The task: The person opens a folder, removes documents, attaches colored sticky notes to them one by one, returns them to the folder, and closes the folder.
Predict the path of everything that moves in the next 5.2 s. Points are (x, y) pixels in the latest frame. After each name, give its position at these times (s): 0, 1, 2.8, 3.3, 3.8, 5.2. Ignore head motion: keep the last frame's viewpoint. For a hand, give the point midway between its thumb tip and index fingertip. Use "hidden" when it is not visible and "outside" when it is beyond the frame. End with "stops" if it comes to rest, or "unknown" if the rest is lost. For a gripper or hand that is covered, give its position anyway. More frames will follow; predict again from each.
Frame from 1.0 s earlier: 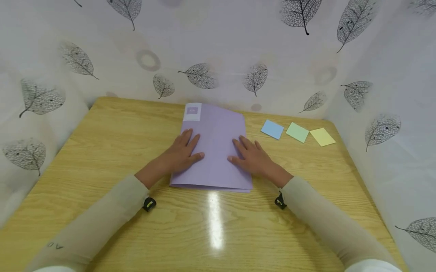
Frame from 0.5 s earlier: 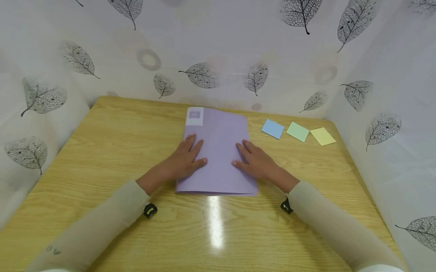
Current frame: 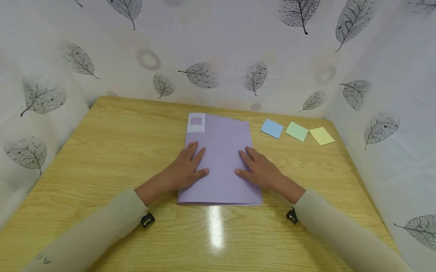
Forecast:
purple folder: (219, 158) (221, 160) (219, 154) (213, 154) (189, 155) (178, 156)
left hand: (205, 159) (218, 194) (201, 184) (192, 181) (171, 184) (147, 186)
right hand: (238, 160) (240, 163) (245, 168) (243, 165) (243, 164) unknown

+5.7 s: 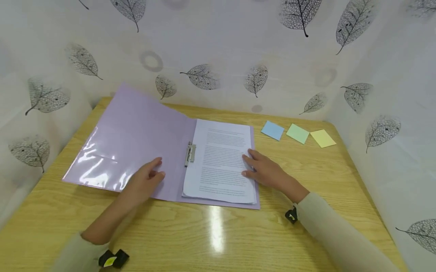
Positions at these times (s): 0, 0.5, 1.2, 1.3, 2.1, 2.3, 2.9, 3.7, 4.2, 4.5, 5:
left hand: (162, 165) (177, 160) (186, 160) (186, 160) (185, 162) (185, 159) (188, 140) (189, 137) (185, 141) (179, 158) (153, 184)

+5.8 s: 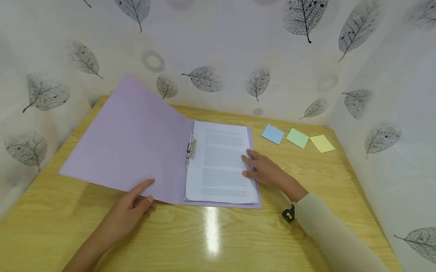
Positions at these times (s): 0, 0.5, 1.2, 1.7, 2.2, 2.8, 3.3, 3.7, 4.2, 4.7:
purple folder: (181, 156) (180, 155) (180, 155) (180, 155) (180, 156) (179, 155) (159, 147) (138, 141) (122, 134) (117, 132)
left hand: (152, 188) (150, 186) (149, 183) (149, 184) (149, 184) (147, 181) (124, 172) (103, 165) (84, 155) (78, 151)

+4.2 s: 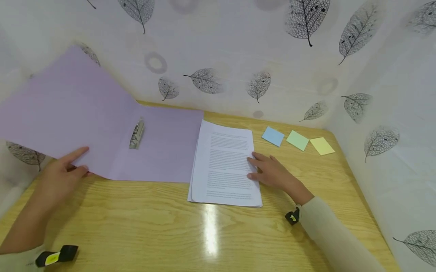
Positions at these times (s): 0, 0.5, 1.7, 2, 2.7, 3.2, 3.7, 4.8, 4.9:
purple folder: (123, 134) (119, 132) (107, 128) stops
left hand: (86, 155) (80, 150) (74, 150) (132, 151) (198, 170) stops

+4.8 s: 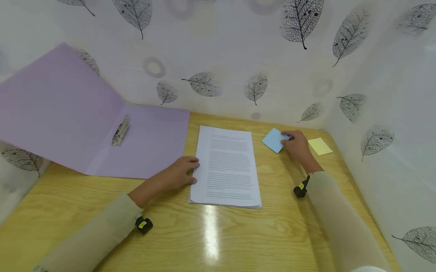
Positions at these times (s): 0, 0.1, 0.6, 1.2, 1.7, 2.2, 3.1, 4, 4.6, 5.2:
blue sticky note pad: (275, 140) (275, 140) (267, 139) (246, 144) (227, 157) (221, 158) (222, 157) (226, 159) (225, 165) (220, 160)
single blue sticky note: hidden hidden hidden hidden hidden hidden hidden hidden (228, 162) (234, 153)
right hand: (282, 137) (283, 136) (276, 133) (255, 137) (237, 150) (228, 159) (225, 162) (229, 161) (230, 158) (239, 152)

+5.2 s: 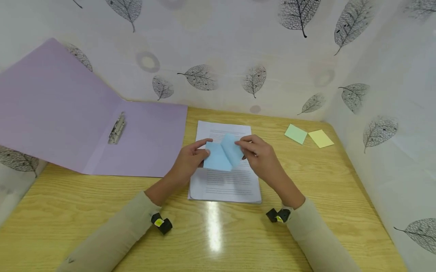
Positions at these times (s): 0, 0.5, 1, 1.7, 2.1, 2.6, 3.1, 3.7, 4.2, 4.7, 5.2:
blue sticky note pad: (216, 158) (198, 162) (155, 188) (152, 198) (158, 201) stops
single blue sticky note: (232, 150) (237, 144) (240, 141) (239, 141) (230, 147) (231, 150) (230, 155) (226, 156) (222, 154) (214, 160) (213, 169)
left hand: (211, 146) (189, 152) (150, 174) (151, 177) (216, 151) (223, 141) (221, 144) (218, 144) (213, 143) (207, 150) (204, 159)
right hand: (237, 148) (246, 141) (249, 138) (248, 138) (237, 146) (229, 159) (239, 144) (235, 144) (232, 144) (225, 151) (222, 160)

